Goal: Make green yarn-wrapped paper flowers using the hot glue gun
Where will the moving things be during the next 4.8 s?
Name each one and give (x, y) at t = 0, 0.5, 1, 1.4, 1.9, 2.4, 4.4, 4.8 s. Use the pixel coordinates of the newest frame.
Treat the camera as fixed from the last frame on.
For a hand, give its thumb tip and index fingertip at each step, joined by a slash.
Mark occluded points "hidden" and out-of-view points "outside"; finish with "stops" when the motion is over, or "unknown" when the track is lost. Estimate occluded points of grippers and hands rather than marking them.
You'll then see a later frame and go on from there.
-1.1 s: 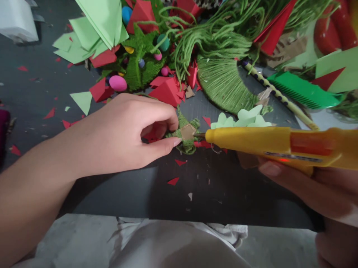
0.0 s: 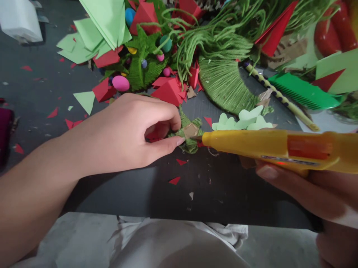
right hand: (251, 168)/(255, 166) (251, 167)/(252, 169) (248, 167)/(242, 158) (249, 169)/(242, 156) (250, 166)/(243, 149) (249, 166)/(243, 154) (252, 165)/(247, 151) (256, 158)/(243, 150)

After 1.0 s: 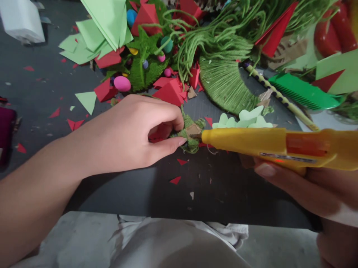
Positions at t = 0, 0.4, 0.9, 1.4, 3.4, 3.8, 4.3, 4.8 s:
right hand: (248, 167)/(243, 158) (249, 168)/(242, 156) (250, 166)/(243, 149) (249, 166)/(244, 154) (253, 165)/(247, 151) (257, 157)/(243, 150) (256, 159)/(243, 150) (250, 163)/(241, 147)

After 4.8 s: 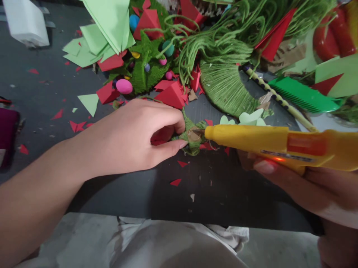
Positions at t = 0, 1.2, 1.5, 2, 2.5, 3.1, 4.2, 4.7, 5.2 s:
right hand: (251, 166)/(242, 149) (257, 163)/(247, 146) (261, 160)/(252, 148) (257, 163)/(248, 150) (256, 164)/(250, 149) (253, 166)/(250, 156) (259, 166)/(268, 173) (255, 168)/(259, 171) (252, 168)/(254, 166)

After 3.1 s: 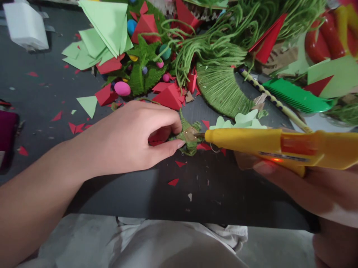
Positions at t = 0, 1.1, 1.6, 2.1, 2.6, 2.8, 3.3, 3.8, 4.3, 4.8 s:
yellow hot glue gun: (290, 149) (289, 152) (287, 151) (287, 151) (287, 149) (288, 148) (289, 148) (289, 150) (325, 126) hidden
left hand: (178, 142)/(172, 140) (179, 142)/(173, 141) (179, 143)/(173, 141) (179, 143)/(173, 142) (179, 142)/(172, 141) (179, 142)/(172, 141) (179, 143)/(172, 142) (179, 142)/(172, 141) (179, 142)/(172, 141) (183, 147)/(176, 140)
right hand: (248, 165)/(245, 155) (253, 165)/(261, 172) (249, 167)/(253, 170) (247, 167)/(249, 165) (247, 167)/(249, 167) (248, 164)/(251, 163) (247, 167)/(248, 163) (245, 172)/(243, 163) (280, 145)/(267, 140) outside

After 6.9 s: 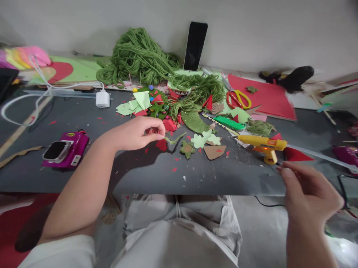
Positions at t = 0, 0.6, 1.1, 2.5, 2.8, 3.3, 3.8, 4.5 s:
short green yarn strand: (174, 141) (203, 117) (194, 140) (188, 143) stops
left hand: (162, 136)/(160, 139) (201, 119)/(193, 117) (190, 142)/(189, 144) (186, 143)/(185, 143) (186, 144)/(183, 144) (186, 147)/(182, 144) (181, 139)/(178, 140) (183, 148)/(180, 147)
right hand: (283, 170)/(282, 165) (202, 122)/(195, 115) (196, 143)/(197, 143) (192, 144)/(193, 145) (193, 144)/(194, 146) (192, 145)/(192, 146) stops

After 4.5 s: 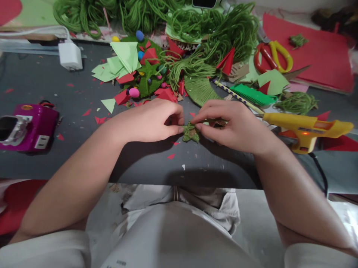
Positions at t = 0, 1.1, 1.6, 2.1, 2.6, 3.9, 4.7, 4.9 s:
green yarn-wrapped cardboard flower: (191, 132) (191, 130) (195, 110) (197, 105) (196, 108) (201, 121) (197, 120) (196, 116)
short green yarn strand: (190, 126) (191, 123) (196, 102) (196, 100) (195, 101) (199, 114) (195, 114) (197, 108)
left hand: (182, 130)/(179, 128) (189, 126)/(183, 125) (189, 106)/(185, 104) (193, 102)/(187, 100) (192, 105)/(189, 105) (197, 116)/(196, 110) (191, 117)/(185, 121) (191, 113)/(185, 117)
right hand: (199, 128)/(191, 129) (200, 127)/(193, 127) (204, 112)/(204, 107) (203, 101)/(211, 110) (204, 104)/(202, 105) (203, 116)/(205, 108) (198, 117)/(198, 111) (201, 112)/(204, 104)

